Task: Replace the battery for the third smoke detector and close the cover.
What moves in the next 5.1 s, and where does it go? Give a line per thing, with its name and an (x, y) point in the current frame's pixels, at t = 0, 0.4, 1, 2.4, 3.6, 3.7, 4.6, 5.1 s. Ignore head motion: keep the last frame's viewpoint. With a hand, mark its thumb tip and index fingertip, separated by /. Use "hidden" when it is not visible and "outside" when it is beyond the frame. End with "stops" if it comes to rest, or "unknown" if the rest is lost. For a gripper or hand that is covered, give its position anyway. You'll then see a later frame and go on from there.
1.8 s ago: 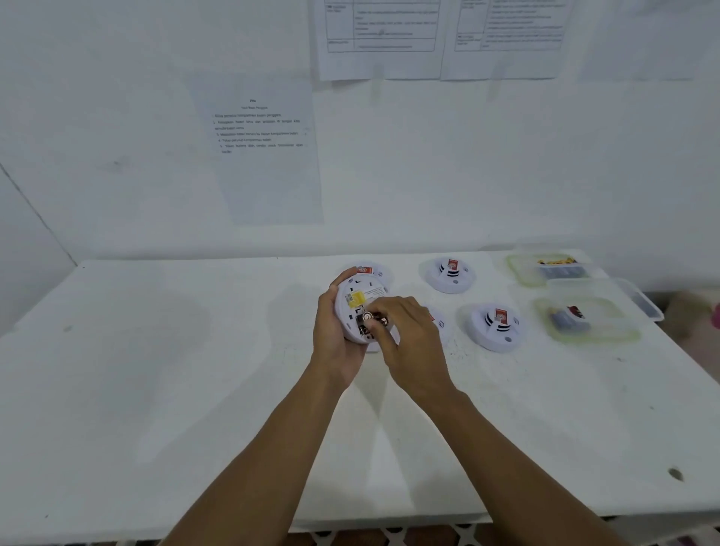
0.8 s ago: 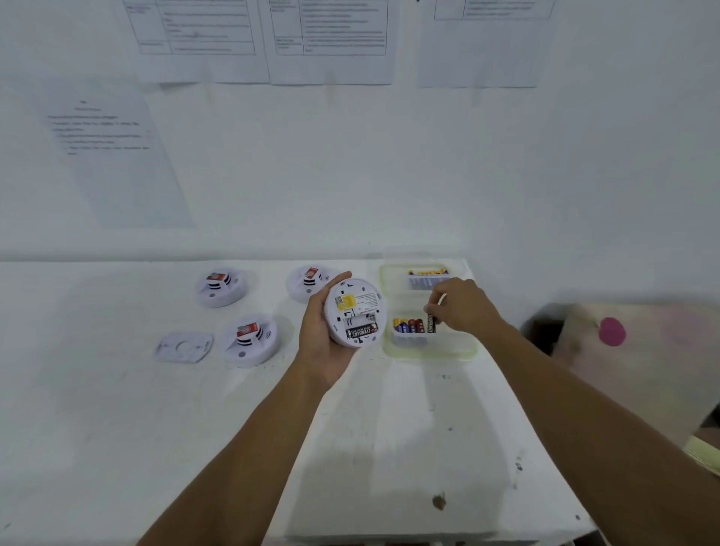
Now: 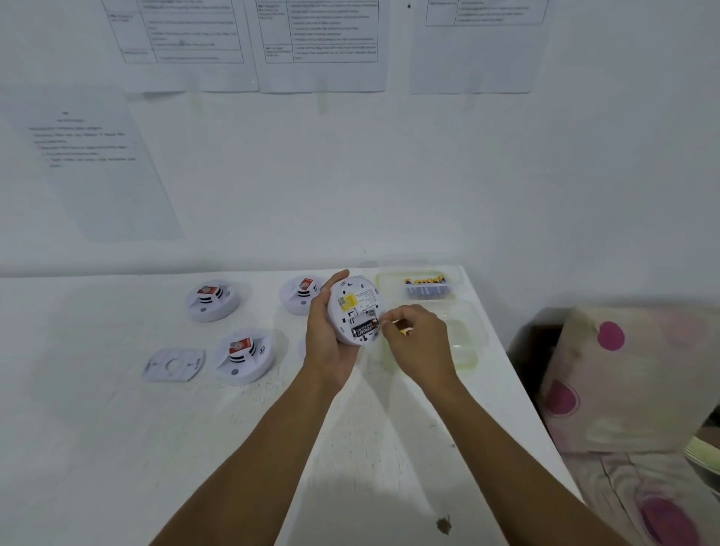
round white smoke detector: (356, 310) (359, 305) (372, 303) (352, 280) (349, 274) (345, 273) (354, 271) (358, 277)
black AA battery: (364, 328) (367, 326) (380, 317) (436, 338) stops
blue and yellow AA battery: hidden hidden hidden hidden hidden hidden (411, 277) (367, 279)
left hand: (336, 287)/(352, 275) (342, 282)/(358, 271) (354, 280)/(370, 269) (335, 258)/(350, 251) (330, 256)/(344, 244) (324, 255)/(340, 243) (335, 251)/(349, 243) (342, 256)/(357, 247)
right hand: (385, 323)/(379, 322) (386, 315)/(381, 315) (393, 304)/(399, 304) (402, 278)/(405, 273) (369, 284)/(366, 286) (368, 290)/(360, 285) (405, 271)/(403, 265) (373, 276)/(374, 276)

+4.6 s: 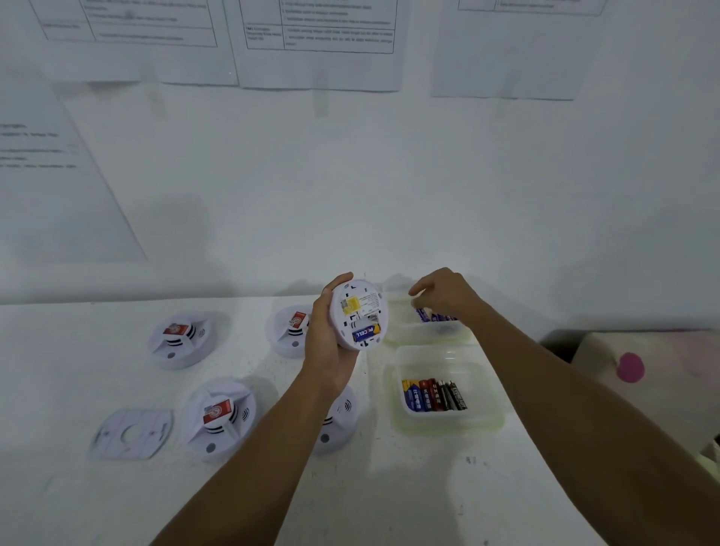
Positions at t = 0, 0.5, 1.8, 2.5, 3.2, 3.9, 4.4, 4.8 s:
round white smoke detector: (359, 314) (366, 328) (43, 406) (48, 387) (94, 393) (81, 387) (60, 392) (47, 396)
flat white detector cover: (132, 435) (132, 435) (132, 435) (156, 361) (114, 373) (91, 385) (72, 391) (60, 394)
blue and yellow AA battery: (367, 332) (374, 351) (50, 432) (59, 410) (108, 412) hidden hidden hidden
blue and yellow AA battery: (422, 312) (380, 337) (48, 419) (57, 398) (102, 400) hidden hidden hidden
left hand: (336, 290)/(353, 278) (346, 302)/(365, 289) (6, 378)/(49, 357) (11, 362)/(51, 343) (63, 361)/(121, 342) (47, 362)/(102, 341) (25, 368)/(73, 344) (10, 369)/(61, 347)
right hand: (415, 305)/(412, 296) (387, 334)/(388, 332) (130, 436)/(138, 419) (151, 375)/(158, 359) (81, 387)/(106, 350) (43, 410)/(85, 373) (22, 420)/(61, 377) (5, 418)/(47, 376)

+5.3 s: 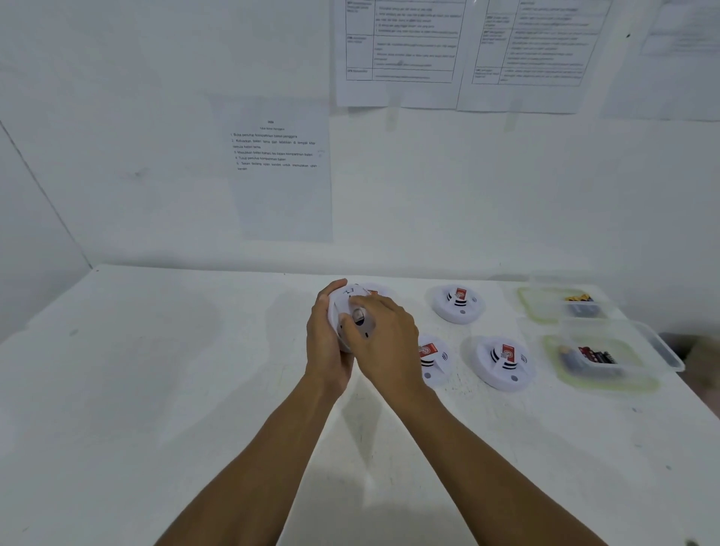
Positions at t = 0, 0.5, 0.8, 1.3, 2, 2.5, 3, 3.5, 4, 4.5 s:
round white smoke detector: (348, 316) (344, 319) (351, 319) (368, 322) (364, 320) (361, 317) (359, 320) stops
left hand: (333, 295)/(353, 287) (334, 296)/(351, 288) (333, 287)/(362, 292) (356, 325)/(349, 302) (354, 330)/(348, 300) (350, 326)/(346, 295) (348, 325)/(342, 295) (347, 328)/(347, 303) stops
right hand: (346, 312)/(352, 297) (346, 302)/(354, 295) (350, 297)/(370, 280) (372, 337)/(382, 299) (359, 339)/(374, 302) (357, 335)/(372, 298) (367, 330)/(371, 301) (373, 329)/(372, 309) stops

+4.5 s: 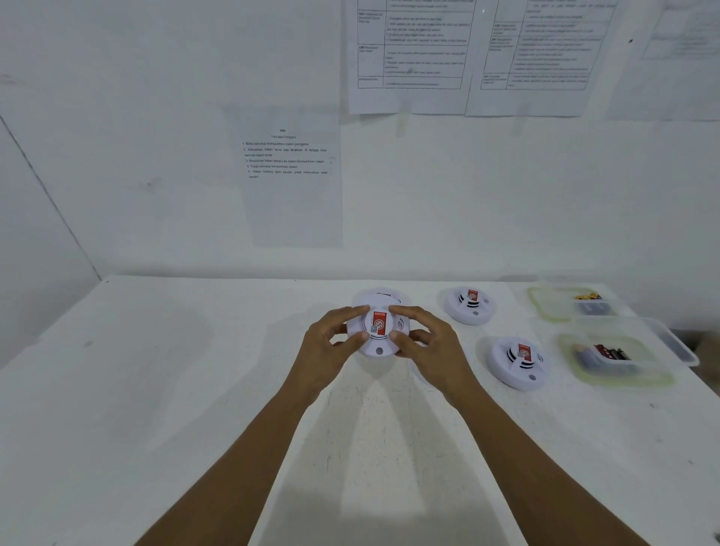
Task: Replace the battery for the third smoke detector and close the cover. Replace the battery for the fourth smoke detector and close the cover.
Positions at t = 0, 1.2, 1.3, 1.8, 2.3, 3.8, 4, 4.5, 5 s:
round white smoke detector: (377, 328) (374, 330) (373, 331) (371, 331) (363, 368) stops
round white smoke detector: (381, 295) (381, 295) (381, 295) (381, 295) (381, 295) (388, 284) (393, 276) (387, 282) (357, 283)
left hand: (367, 330)/(367, 308) (365, 337)/(361, 311) (365, 338)/(361, 311) (363, 341)/(359, 312) (360, 369)/(357, 349) (401, 290)/(389, 277) (388, 260)/(393, 257) (373, 262)/(386, 254) (342, 265)/(354, 258)
right hand: (391, 331)/(392, 311) (384, 338)/(389, 312) (384, 341)/(388, 313) (380, 340)/(387, 312) (372, 376)/(372, 352) (423, 300)/(413, 296) (398, 290)/(400, 270) (384, 292)/(397, 266) (422, 281)/(413, 281)

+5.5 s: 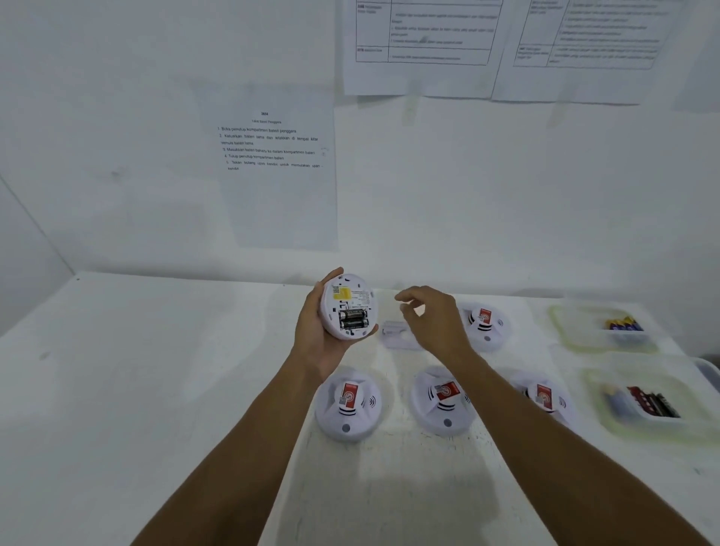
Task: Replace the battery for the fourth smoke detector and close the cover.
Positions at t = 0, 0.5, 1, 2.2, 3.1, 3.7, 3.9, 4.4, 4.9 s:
round white smoke detector: (349, 306) (357, 326) (349, 338) (691, 385) outside (709, 362) outside (702, 352) (663, 320)
black AA battery: (353, 314) (367, 331) (359, 349) (689, 405) (693, 406) stops
black AA battery: (354, 324) (373, 337) (371, 349) (616, 386) (625, 372) (692, 384) (681, 403) (694, 403) (694, 403)
left hand: (330, 285)/(347, 273) (338, 301)/(358, 285) (333, 310)/(353, 294) (603, 340)/(614, 326) (649, 331)/(643, 314) (622, 317)/(636, 307) (644, 325)/(652, 314) (624, 313)/(627, 301) (601, 293)/(601, 282)
right hand: (404, 307)/(396, 299) (351, 336)/(372, 299) (353, 358)/(355, 336) (674, 386)/(682, 392) (670, 376)/(661, 372) (710, 372)/outside (689, 390)/(699, 392) (681, 363)/(681, 363) (626, 324)/(621, 320)

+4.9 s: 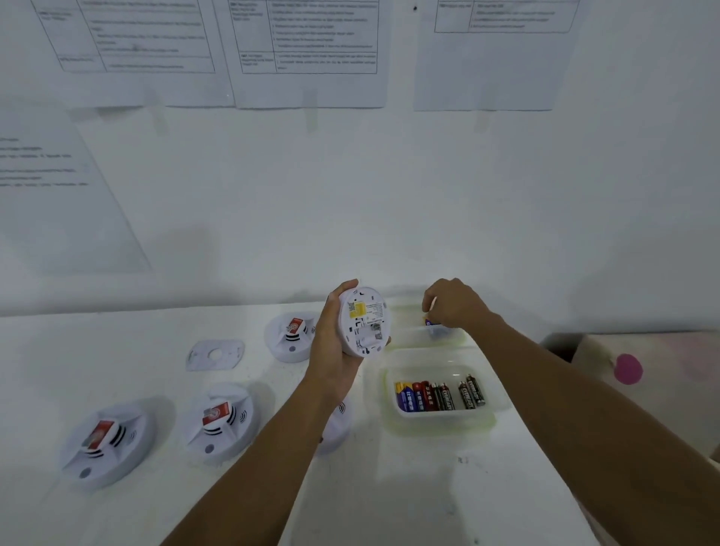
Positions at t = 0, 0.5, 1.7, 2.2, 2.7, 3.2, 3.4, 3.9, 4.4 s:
round white smoke detector: (363, 321) (361, 316) (352, 301) (348, 298) (355, 312) (357, 351) (331, 352) (140, 329) (104, 328)
blue and yellow AA battery: (428, 319) (417, 310) (359, 318) (355, 314) (363, 330) (367, 375) (335, 379) (149, 349) (110, 348)
blue and yellow AA battery: hidden hidden (427, 322) (425, 318) (385, 311) (365, 365) (338, 363) (141, 340) (104, 337)
left hand: (346, 296)/(362, 284) (340, 291)/(357, 282) (325, 279)/(348, 269) (321, 277)/(344, 266) (327, 288)/(350, 277) (337, 322)/(354, 309) (307, 328)/(325, 314) (100, 306)/(142, 290) (69, 305)/(109, 292)
right hand: (431, 318)/(427, 315) (415, 306)/(411, 301) (427, 308)/(427, 304) (417, 317)/(418, 305) (392, 317)/(394, 306) (354, 370)/(371, 343) (322, 369)/(368, 325) (221, 358)/(228, 336) (197, 372)/(201, 332)

